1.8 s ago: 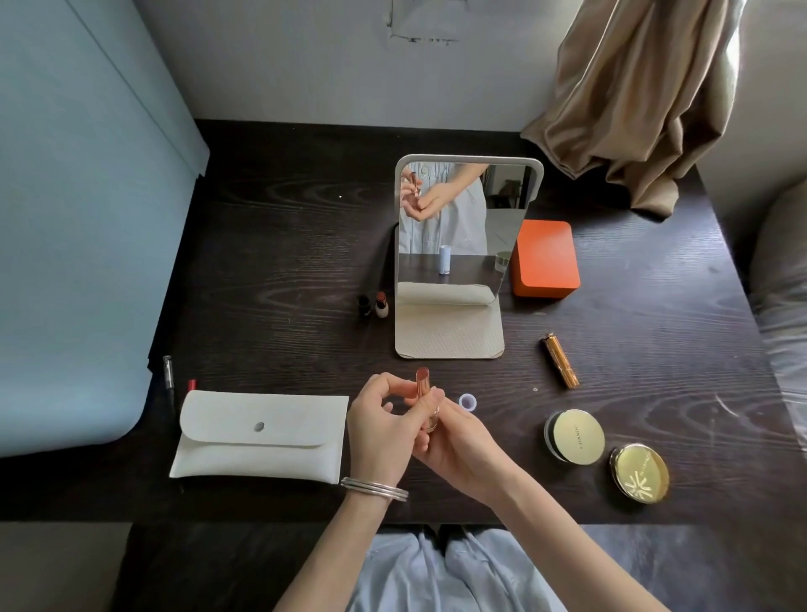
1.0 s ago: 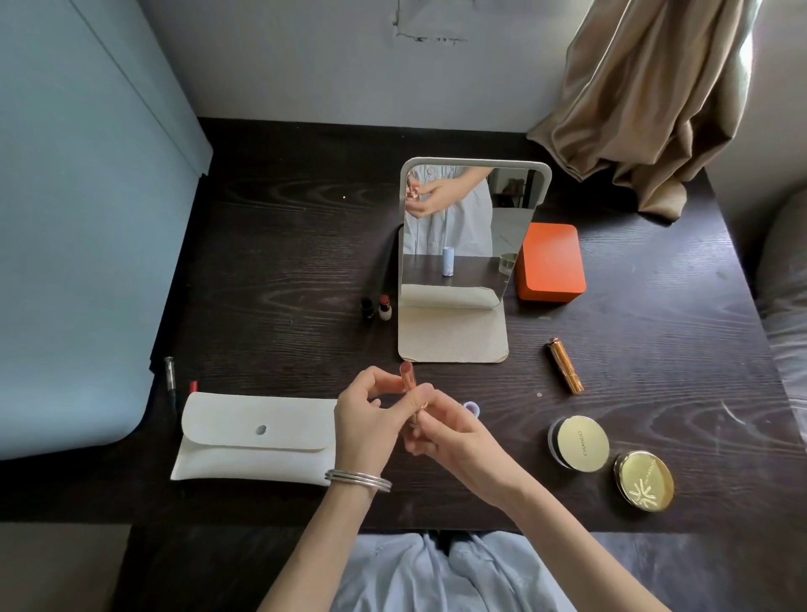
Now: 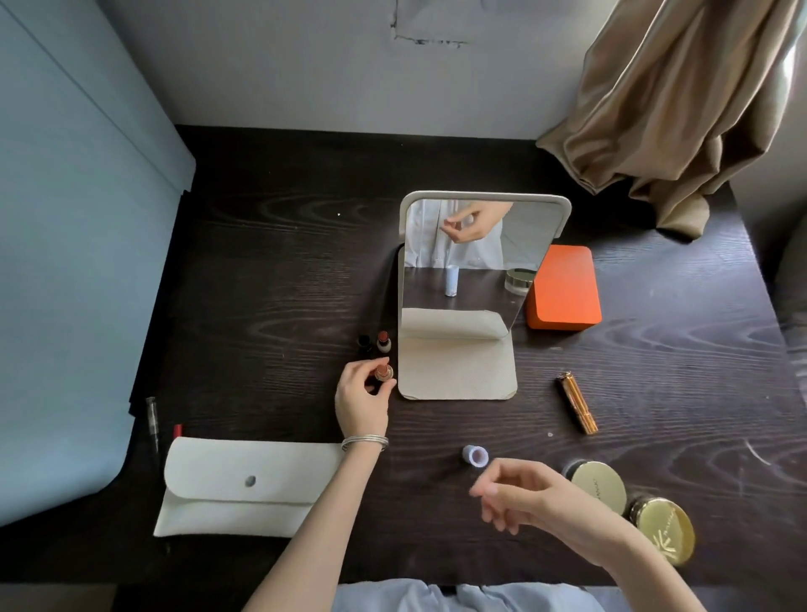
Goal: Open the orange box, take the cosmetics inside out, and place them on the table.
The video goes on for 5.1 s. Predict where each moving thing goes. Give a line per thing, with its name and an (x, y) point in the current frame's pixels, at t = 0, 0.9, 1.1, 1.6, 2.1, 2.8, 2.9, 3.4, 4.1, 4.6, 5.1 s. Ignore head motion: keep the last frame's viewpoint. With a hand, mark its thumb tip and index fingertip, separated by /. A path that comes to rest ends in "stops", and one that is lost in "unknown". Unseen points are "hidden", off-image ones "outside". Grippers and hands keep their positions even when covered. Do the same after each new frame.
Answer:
lavender lipstick cap: (475, 456) (436, 457) (373, 420) (359, 369) stops
red lipstick in gold tube: (584, 415) (584, 415) (584, 415) (584, 415) (584, 415) (584, 415) (577, 417) (533, 427) (461, 490) (476, 502) (463, 459)
gold lipstick cap: (572, 391) (572, 391) (572, 391) (572, 391) (572, 391) (572, 391) (567, 392) (535, 395) (473, 457) (521, 441) (507, 502)
left hand: (394, 381)/(386, 361) (440, 479)/(440, 447) (388, 430)/(384, 409) (369, 382)/(359, 367) (373, 379)/(357, 367) (364, 392)/(341, 380) (361, 403)/(350, 399) (447, 402)/(454, 403) (468, 430)/(487, 459) (468, 435)/(488, 499) (473, 451)/(475, 451)
right hand: (475, 488)/(473, 498) (423, 477)/(435, 459) (409, 472)/(417, 434) (430, 456)/(427, 429) (444, 456)/(442, 432) (516, 397)/(517, 388) (545, 391)/(549, 380) (530, 380)/(538, 374) (469, 437)/(439, 448) (529, 409)/(506, 422) (487, 470)/(486, 448)

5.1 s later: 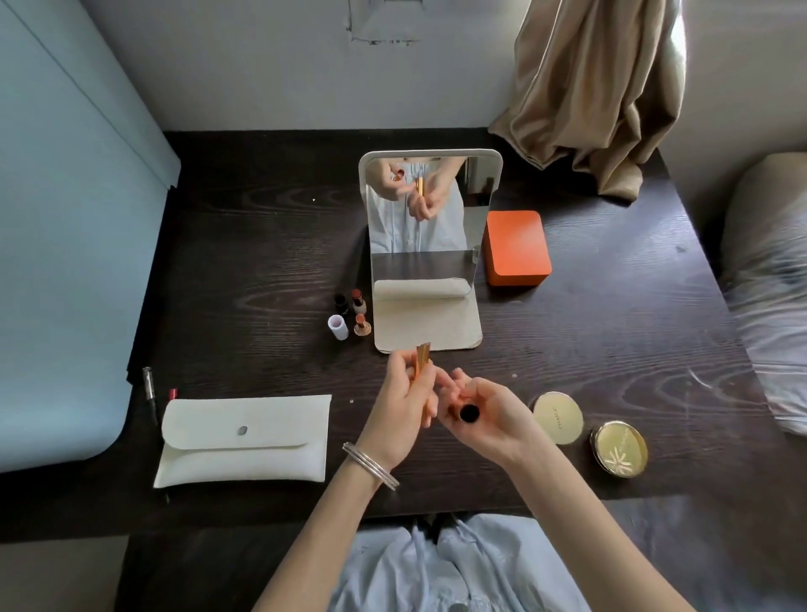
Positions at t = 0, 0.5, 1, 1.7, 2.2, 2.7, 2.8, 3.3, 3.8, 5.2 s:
red lipstick in gold tube: (421, 363) (440, 356) (448, 366) (458, 373) (453, 371) (446, 372) (446, 376) (441, 378) (454, 384) (494, 299)
gold lipstick cap: (468, 413) (470, 447) (485, 444) (482, 449) (478, 451) (475, 453) (472, 453) (474, 454) (487, 459) (478, 350)
left hand: (431, 360)/(433, 360) (454, 361)/(451, 355) (463, 362)/(452, 348) (474, 372)/(460, 357) (468, 365)/(455, 351) (458, 366)/(446, 355) (455, 368)/(442, 358) (451, 367)/(438, 359) (464, 371)/(451, 361) (482, 353)/(471, 346)
right hand: (449, 388)/(448, 369) (428, 401)/(432, 388) (444, 400)/(448, 391) (449, 395)/(432, 387) (459, 385)/(439, 397) (463, 375)/(437, 396) (462, 374)/(431, 400) (460, 378)/(426, 400) (462, 374)/(445, 420) (489, 314)/(494, 302)

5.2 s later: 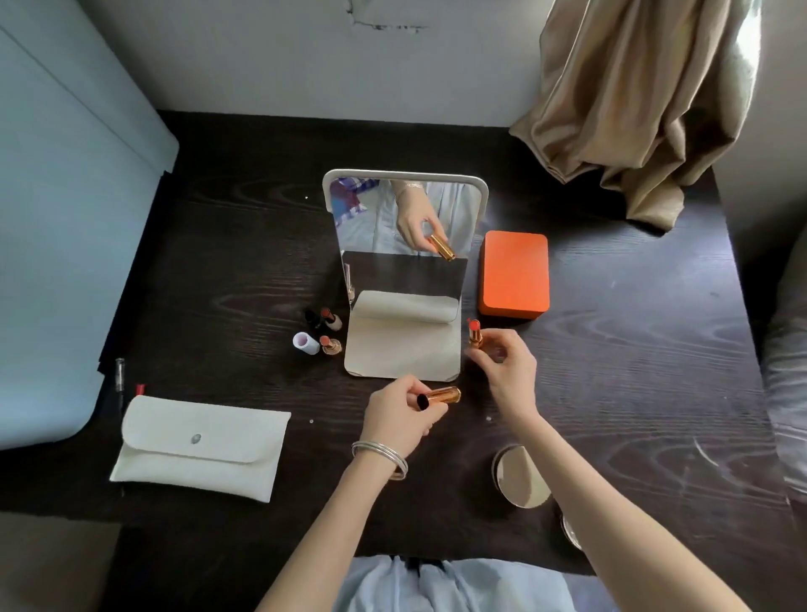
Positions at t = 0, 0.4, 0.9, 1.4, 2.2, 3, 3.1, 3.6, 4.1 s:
red lipstick in gold tube: (475, 334) (472, 331) (471, 333) (471, 352) stops
gold lipstick cap: (439, 397) (427, 393) (432, 381) (432, 373) (512, 340) (476, 324) (477, 324) (467, 308) (467, 308)
left hand: (444, 400)/(434, 391) (432, 396)/(422, 387) (439, 386)/(429, 377) (438, 378)/(428, 368) (464, 379)/(456, 350) (425, 380)/(432, 370) (424, 380)/(431, 370) (424, 382)/(431, 372) (415, 386)/(426, 381)
right hand: (468, 350)/(474, 338) (466, 341)/(470, 330) (465, 343)/(469, 332) (465, 364)/(470, 353) (495, 352)/(500, 340) (470, 341)/(473, 323) (471, 341)/(473, 322) (468, 339)/(477, 310) (489, 339)/(468, 316)

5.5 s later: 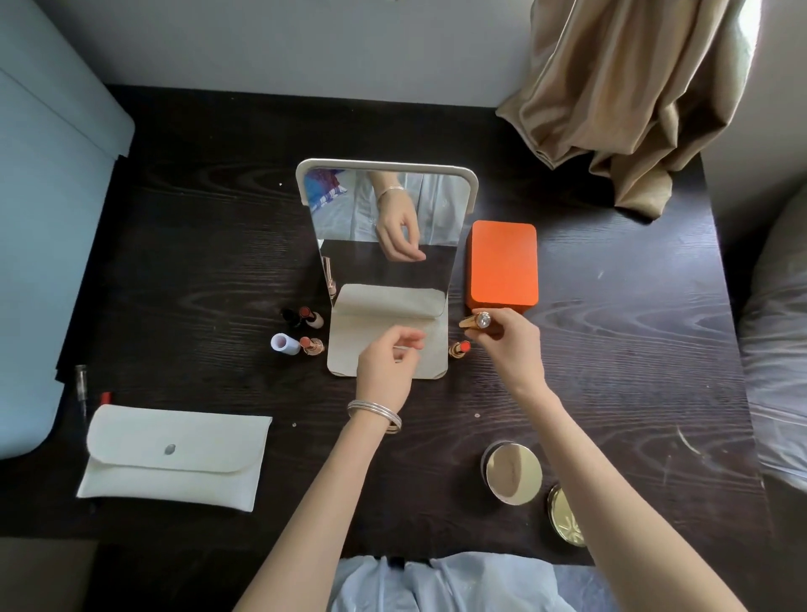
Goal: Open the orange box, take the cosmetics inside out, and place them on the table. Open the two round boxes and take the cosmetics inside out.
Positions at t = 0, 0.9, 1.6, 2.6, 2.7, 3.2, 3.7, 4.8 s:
left hand: (411, 348)/(425, 336) (405, 362)/(421, 357) (402, 367)/(418, 366) (390, 397)/(402, 385) (394, 405)/(406, 393) (463, 467)/(473, 437) (522, 483)/(519, 423) (398, 419)/(371, 409)
right hand: (470, 333)/(472, 315) (452, 328)/(458, 318) (451, 364)/(457, 345) (464, 382)/(472, 389) (474, 399)/(480, 411) (530, 469)/(533, 455) (529, 488)/(524, 448) (404, 425)/(374, 446)

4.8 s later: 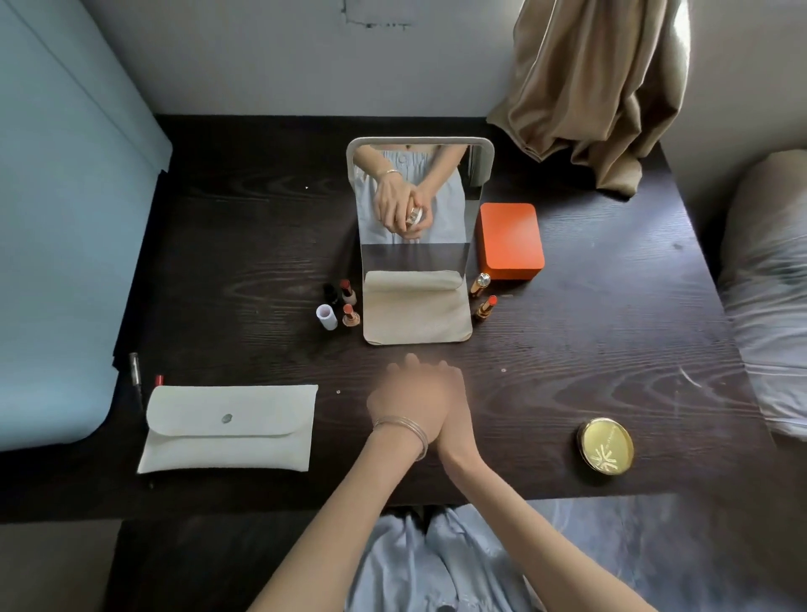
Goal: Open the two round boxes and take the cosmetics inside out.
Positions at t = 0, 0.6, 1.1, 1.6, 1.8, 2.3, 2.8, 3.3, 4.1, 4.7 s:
round clear powder jar: hidden hidden (445, 400) (467, 398) (491, 374) (496, 354) (487, 355) stops
round pale gold jar lid: hidden hidden (412, 398) (427, 398) (445, 385) (451, 379) (478, 376) (515, 323) stops
round gold patterned compact: (605, 447) (605, 447) (605, 447) (605, 447) (605, 447) (605, 447) (605, 447) (605, 447) (605, 447) (461, 406)
left hand: (440, 363)/(411, 364) (441, 374)/(420, 375) (414, 362)/(424, 391) (443, 375)/(444, 384) (455, 360)/(459, 367) (456, 370)/(455, 366) (479, 367)/(482, 361) (481, 368)/(457, 333) (467, 370)/(464, 356) (447, 375)/(479, 397)
right hand: (446, 368)/(421, 389) (446, 373)/(418, 392) (451, 377)/(439, 374) (458, 392)/(472, 379) (486, 371)/(504, 358) (494, 351)/(503, 329) (503, 352)/(499, 354) (539, 317)/(534, 325) (569, 418)/(599, 392) (434, 423)/(460, 364)

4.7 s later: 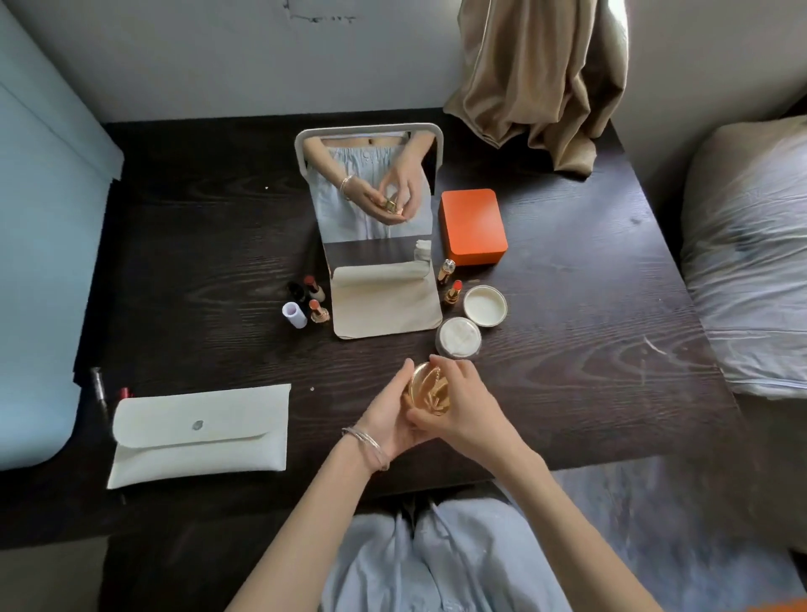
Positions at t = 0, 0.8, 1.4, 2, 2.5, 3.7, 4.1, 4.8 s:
round gold patterned compact: (430, 390) (388, 382) (392, 381) (347, 402) (357, 405) (318, 391) (313, 389) (306, 390)
left hand: (416, 361)/(450, 380) (394, 365)/(399, 355) (388, 365)/(394, 355) (350, 386)/(354, 359) (365, 416)/(354, 354) (310, 372)/(301, 357) (302, 378)/(289, 354) (290, 372)/(298, 352)
right hand: (405, 408)/(429, 350) (378, 385)/(372, 356) (376, 389)/(373, 357) (351, 407)/(325, 365) (361, 412)/(322, 373) (311, 385)/(326, 382) (306, 397)/(312, 379) (304, 415)/(300, 381)

